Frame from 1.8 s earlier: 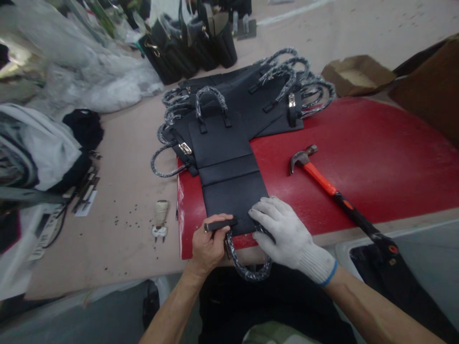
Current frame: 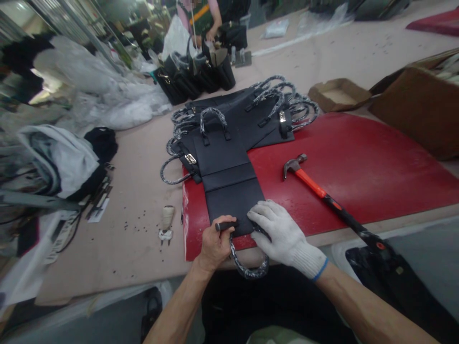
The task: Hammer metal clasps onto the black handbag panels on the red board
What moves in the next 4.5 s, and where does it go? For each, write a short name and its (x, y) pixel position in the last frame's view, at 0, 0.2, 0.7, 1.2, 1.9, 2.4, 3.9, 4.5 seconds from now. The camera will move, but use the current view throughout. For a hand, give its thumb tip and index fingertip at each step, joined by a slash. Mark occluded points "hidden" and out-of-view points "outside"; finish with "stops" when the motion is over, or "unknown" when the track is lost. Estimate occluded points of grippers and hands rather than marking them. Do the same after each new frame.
claw hammer with orange and black handle: (326, 197) (326, 197) (326, 197) (330, 198) (334, 225) (301, 240) (280, 199) (280, 201)
flat dark metal punch: (226, 226) (226, 225) (229, 221) (232, 217) (232, 214) (234, 215) (228, 227) (221, 220)
right hand: (256, 231)/(248, 217) (257, 232)/(248, 217) (285, 213)/(280, 199) (332, 204)/(327, 201) (305, 230)/(300, 235) (301, 235)/(300, 237) (263, 206)/(277, 204) (263, 206)/(277, 204)

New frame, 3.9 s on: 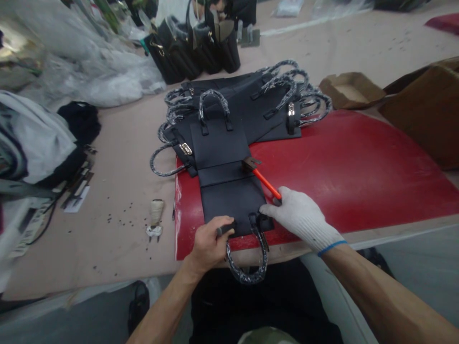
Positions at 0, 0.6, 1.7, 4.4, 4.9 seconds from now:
claw hammer with orange and black handle: (281, 199) (280, 201) (279, 200) (333, 203) (333, 203)
flat dark metal punch: (225, 228) (218, 220) (227, 218) hidden hidden
left hand: (228, 226)/(232, 224) (225, 220)/(227, 216) (233, 220)/(236, 218) unknown

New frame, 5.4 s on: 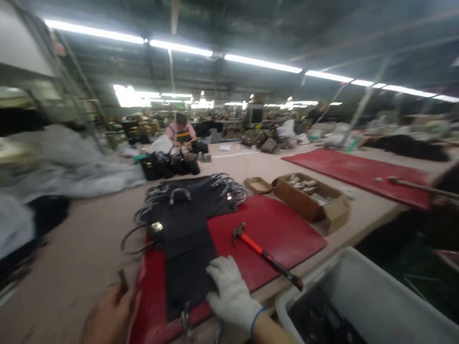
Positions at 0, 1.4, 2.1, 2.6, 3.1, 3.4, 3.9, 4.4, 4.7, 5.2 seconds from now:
claw hammer with orange and black handle: (263, 253) (263, 253) (263, 253) (263, 253) (263, 253) (263, 253) (263, 253) (260, 254) (257, 255) (238, 259)
flat dark metal punch: hidden (120, 286) (117, 295) (115, 302) stops
thin silver hole punch: hidden (130, 286) (133, 277) (172, 270) (187, 273) (188, 273) (191, 277) (191, 276) (193, 276) (195, 275)
right hand: (212, 297)/(206, 273) (209, 282)/(206, 267) (211, 288)/(205, 268) (211, 289)/(205, 269) (210, 289)/(205, 269) (211, 289)/(205, 268) (219, 277)/(216, 261) (256, 254)/(257, 254) (246, 247)/(246, 250) (227, 261)/(230, 270)

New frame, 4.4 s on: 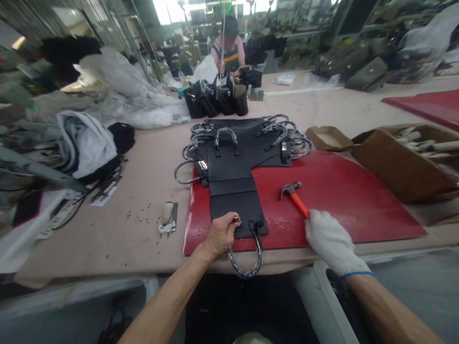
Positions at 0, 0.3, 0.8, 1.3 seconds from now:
claw hammer with orange and black handle: (313, 220) (315, 223) (301, 226) (315, 234)
right hand: (310, 220)/(311, 219) (305, 212)/(301, 213) (291, 227)/(290, 235) (295, 231)/(289, 232)

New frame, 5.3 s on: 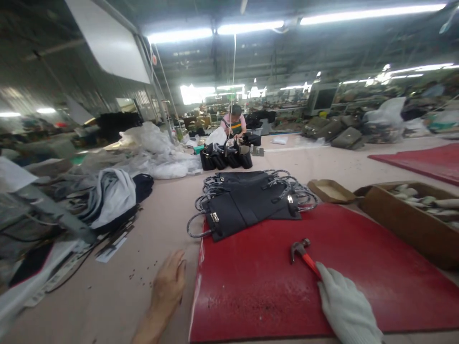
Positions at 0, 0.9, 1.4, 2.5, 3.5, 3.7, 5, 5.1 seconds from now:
claw hammer with orange and black handle: (324, 281) (333, 286) (337, 289) (337, 284) stops
black handbag panel with silver clasp: (244, 204) (260, 236) (271, 236) (255, 237) stops
thin silver hole punch: hidden (156, 294) (156, 294) (156, 294) (158, 282) (157, 277) hidden hidden
punch tool wrapped in white tape: (172, 278) (172, 278) (172, 278) (172, 278) (172, 278) (172, 278) (180, 272) (181, 275)
left hand: (181, 263)/(186, 255) outside/(265, 323) outside/(305, 343) outside (159, 284)/(152, 292) (165, 276)/(158, 284) (186, 271)/(179, 267) (188, 273)/(181, 268)
right hand: (325, 277)/(319, 265) (330, 281)/(325, 268) (329, 280)/(324, 268) (278, 292)/(273, 270) stops

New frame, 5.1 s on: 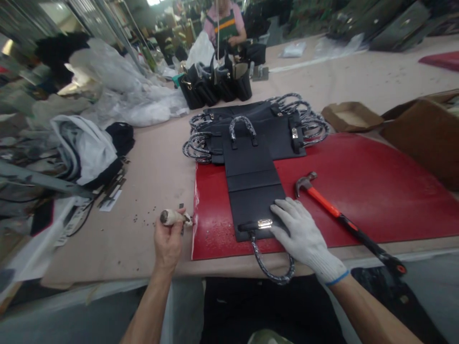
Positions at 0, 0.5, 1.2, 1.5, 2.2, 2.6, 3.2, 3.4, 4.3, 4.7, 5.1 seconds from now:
claw hammer with orange and black handle: (339, 216) (339, 216) (339, 216) (339, 216) (339, 216) (339, 216) (339, 216) (339, 216) (339, 216) (340, 218) (344, 225)
punch tool wrapped in white tape: (174, 219) (194, 224) (223, 233) (224, 233) (224, 237) (227, 232) (236, 224) stops
left hand: (181, 217)/(176, 213) (206, 223)/(200, 217) (235, 232)/(233, 227) (236, 233)/(234, 227) (235, 234)/(234, 229) (239, 231)/(238, 225) (242, 227)/(245, 219) stops
right hand: (275, 224)/(272, 208) (275, 224)/(271, 207) (274, 224)/(271, 207) (274, 223)/(272, 208) (274, 223)/(272, 207) (275, 223)/(272, 207) (275, 224)/(272, 208) (276, 224)/(272, 208) (276, 225)/(272, 209) (314, 212)/(317, 199) (332, 214)/(332, 210)

